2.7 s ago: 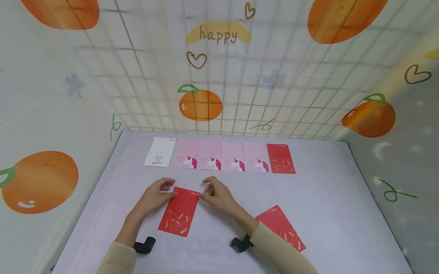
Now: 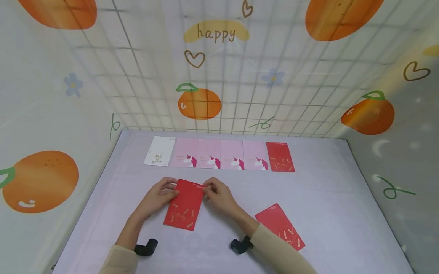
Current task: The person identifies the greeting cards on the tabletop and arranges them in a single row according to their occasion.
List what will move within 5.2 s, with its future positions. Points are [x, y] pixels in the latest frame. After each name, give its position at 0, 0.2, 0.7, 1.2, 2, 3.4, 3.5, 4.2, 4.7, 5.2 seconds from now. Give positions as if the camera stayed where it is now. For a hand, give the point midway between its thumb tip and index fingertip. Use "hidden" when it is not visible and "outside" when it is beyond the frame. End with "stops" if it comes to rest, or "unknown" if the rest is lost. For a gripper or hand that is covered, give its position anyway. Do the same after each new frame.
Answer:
red greeting card with gold pattern: [185, 204] [189, 200] [202, 190] [204, 189] [204, 178] [223, 170] [227, 170] [263, 164] [284, 160] [297, 156]
left hand: [178, 188] [181, 189] [187, 193] [188, 195] [189, 187] [210, 181] [214, 180] [249, 172] [270, 166] [285, 167]
right hand: [202, 187] [206, 184] [218, 174] [221, 174] [216, 185] [234, 177] [238, 176] [273, 172] [296, 166] [312, 160]

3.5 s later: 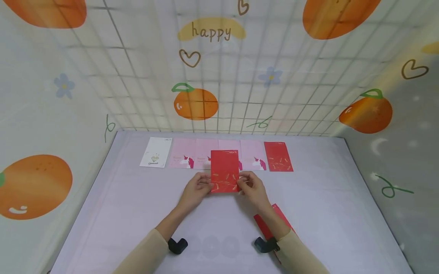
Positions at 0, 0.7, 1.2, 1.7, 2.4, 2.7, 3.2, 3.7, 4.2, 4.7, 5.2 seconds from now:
red greeting card with gold pattern: [224, 171] [261, 165] [282, 159] [295, 155] [304, 153] [303, 154] [300, 155] stops
red greeting card with gold pattern: [280, 220] [280, 220] [280, 220] [280, 220] [280, 220] [280, 220] [280, 220] [279, 230] [280, 233] stops
left hand: [211, 181] [247, 173] [268, 166] [284, 167] [285, 183] [281, 198] [269, 212] [264, 218] [263, 220] stops
right hand: [236, 177] [271, 172] [294, 166] [310, 159] [318, 156] [316, 158] [315, 158] [315, 159] [316, 160] [316, 160] [307, 159]

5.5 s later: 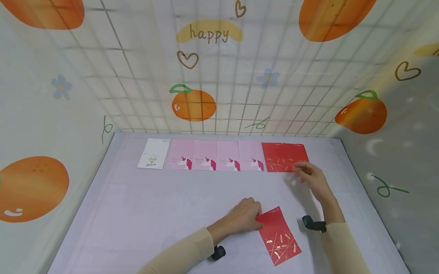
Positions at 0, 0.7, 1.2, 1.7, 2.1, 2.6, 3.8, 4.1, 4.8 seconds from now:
red greeting card with gold pattern: [279, 234] [278, 235] [278, 235] [278, 234] [277, 228] [273, 209] [265, 191] [259, 184] [253, 179]
left hand: [259, 222] [260, 222] [259, 223] [260, 223] [260, 218] [261, 209] [253, 203] [248, 197] [243, 191]
right hand: [293, 167] [276, 194] [275, 209] [276, 209] [276, 204] [277, 188] [277, 175] [272, 178] [266, 183]

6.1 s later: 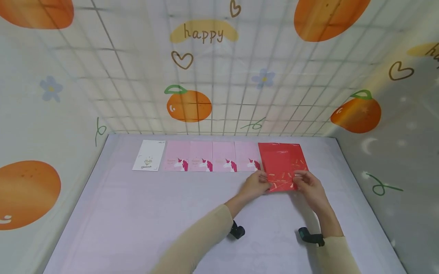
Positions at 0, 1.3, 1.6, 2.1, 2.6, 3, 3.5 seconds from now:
red greeting card with gold pattern: [279, 170] [305, 157] [312, 157] [316, 159] stops
left hand: [269, 181] [275, 175] [269, 176] [257, 185] [237, 188] [221, 180] [207, 182]
right hand: [292, 174] [317, 160] [324, 160] [327, 162] stops

